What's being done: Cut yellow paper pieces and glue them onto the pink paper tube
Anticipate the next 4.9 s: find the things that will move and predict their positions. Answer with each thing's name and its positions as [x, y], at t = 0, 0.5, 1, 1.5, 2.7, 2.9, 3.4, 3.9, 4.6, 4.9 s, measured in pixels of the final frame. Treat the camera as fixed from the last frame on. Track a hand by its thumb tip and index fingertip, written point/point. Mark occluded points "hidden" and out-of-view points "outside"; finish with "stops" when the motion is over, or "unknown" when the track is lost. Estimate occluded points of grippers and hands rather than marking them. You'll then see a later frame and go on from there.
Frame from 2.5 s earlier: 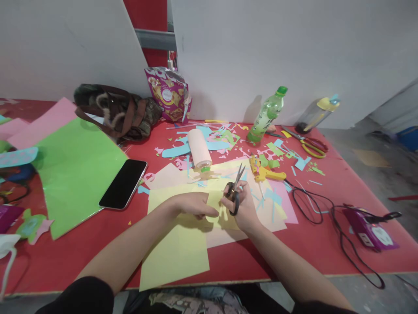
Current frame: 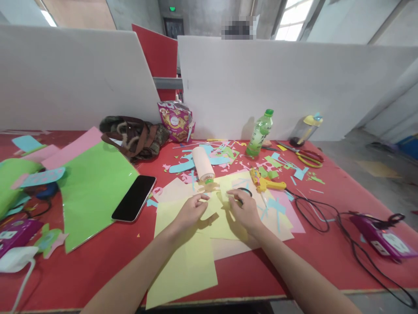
small yellow paper cutout: [213, 201] [215, 206] [219, 210] [216, 195] stops
left hand: [210, 201]/[211, 199] [212, 200]/[212, 202] [218, 207]/[220, 206] [219, 206]/[219, 209] [225, 207]/[219, 213] [224, 206]/[219, 214] [222, 209]/[219, 214] stops
right hand: [233, 196]/[228, 194] [223, 204]/[224, 207] [227, 206]/[221, 209] [223, 206]/[222, 208] [224, 206]/[224, 209] [224, 206]/[224, 209] [225, 206]/[225, 208] [224, 206]/[228, 200] [221, 210]/[224, 213] [222, 207]/[226, 212]

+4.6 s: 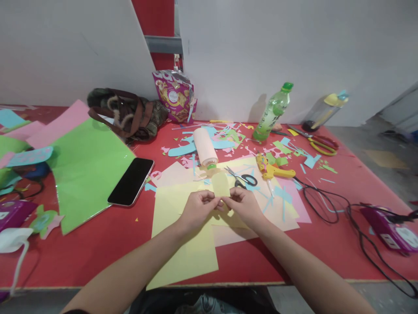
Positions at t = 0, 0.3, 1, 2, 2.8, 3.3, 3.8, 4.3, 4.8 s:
left hand: [225, 197]/[222, 204] [223, 196]/[221, 203] [220, 192]/[218, 197] [222, 194]/[221, 205] [221, 197]/[219, 207] [218, 195]/[215, 204] [217, 192]/[213, 202] [219, 195]/[214, 203] [217, 191]/[213, 198]
right hand: [224, 197]/[227, 201] [225, 195]/[229, 200] [229, 192]/[233, 199] [228, 195]/[228, 202] [225, 198]/[230, 205] [229, 195]/[232, 201] [226, 194]/[225, 194] [229, 196]/[230, 200] [228, 193]/[227, 189]

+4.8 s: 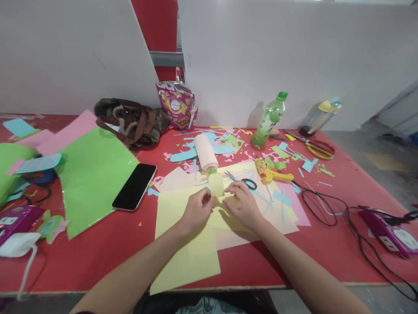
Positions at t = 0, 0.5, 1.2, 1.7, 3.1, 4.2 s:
small yellow paper cutout: [216, 186] [218, 191] [209, 181] [209, 179] [222, 192] [224, 185]
left hand: [218, 195]/[214, 202] [222, 199]/[216, 209] [210, 190]/[209, 184] [206, 190]/[213, 190] [214, 199]/[219, 196] [222, 201]/[223, 196]
right hand: [228, 197]/[227, 193] [227, 200]/[225, 204] [223, 209]/[217, 203] [233, 193]/[227, 193] [241, 191]/[238, 190] [233, 194]/[232, 184]

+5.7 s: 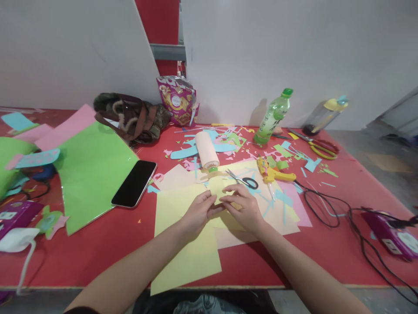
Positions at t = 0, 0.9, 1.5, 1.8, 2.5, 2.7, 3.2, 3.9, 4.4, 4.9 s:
small yellow paper cutout: [217, 188] [223, 200] [225, 203] [226, 201] [224, 202] [224, 204] [224, 205] [224, 205] [224, 205] [218, 198]
left hand: [221, 194]/[221, 197] [227, 198]/[226, 205] [221, 195]/[224, 190] [228, 201]/[233, 195] [225, 199]/[225, 202] [226, 201]/[225, 202] [226, 202]/[226, 203] [226, 202]/[226, 203] [226, 203]/[226, 204] [219, 192]/[214, 194]
right hand: [226, 198]/[222, 201] [230, 195]/[230, 191] [233, 194]/[237, 195] [226, 200]/[228, 191] [229, 195]/[232, 201] [229, 195]/[230, 200] [229, 195]/[229, 199] [230, 193]/[229, 198] [230, 193]/[230, 198] [232, 204]/[221, 198]

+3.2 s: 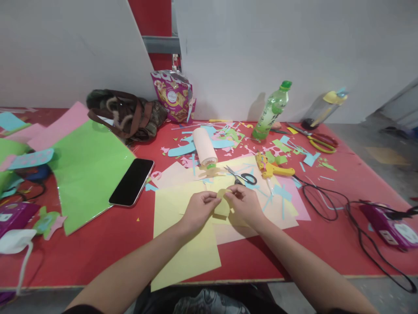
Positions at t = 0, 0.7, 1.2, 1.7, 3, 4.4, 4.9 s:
small yellow paper cutout: [223, 201] [223, 201] [223, 201] [217, 195] [228, 222] [222, 196] [220, 205]
left hand: [225, 198]/[225, 199] [225, 199]/[225, 199] [225, 199]/[225, 200] [217, 188]/[213, 191] [225, 209]/[233, 217] [225, 194]/[225, 194] [222, 193]/[223, 196]
right hand: [228, 192]/[228, 195] [228, 189]/[228, 194] [229, 189]/[228, 195] [230, 200]/[220, 195] [236, 209]/[240, 211] [231, 186]/[231, 193] [227, 192]/[224, 191]

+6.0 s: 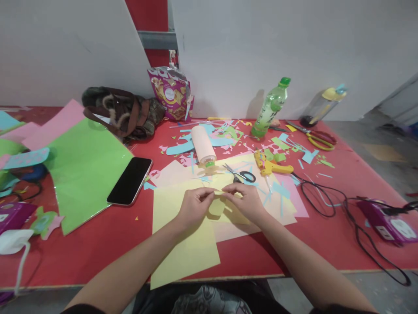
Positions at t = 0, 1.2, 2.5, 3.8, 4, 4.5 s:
small yellow paper cutout: [219, 194] [218, 204] [218, 205] [220, 204] [219, 205] [218, 201]
left hand: [217, 193]/[223, 193] [220, 193]/[223, 196] [220, 194]/[224, 195] [220, 194]/[223, 199] [217, 194]/[220, 196] [211, 186]/[212, 188]

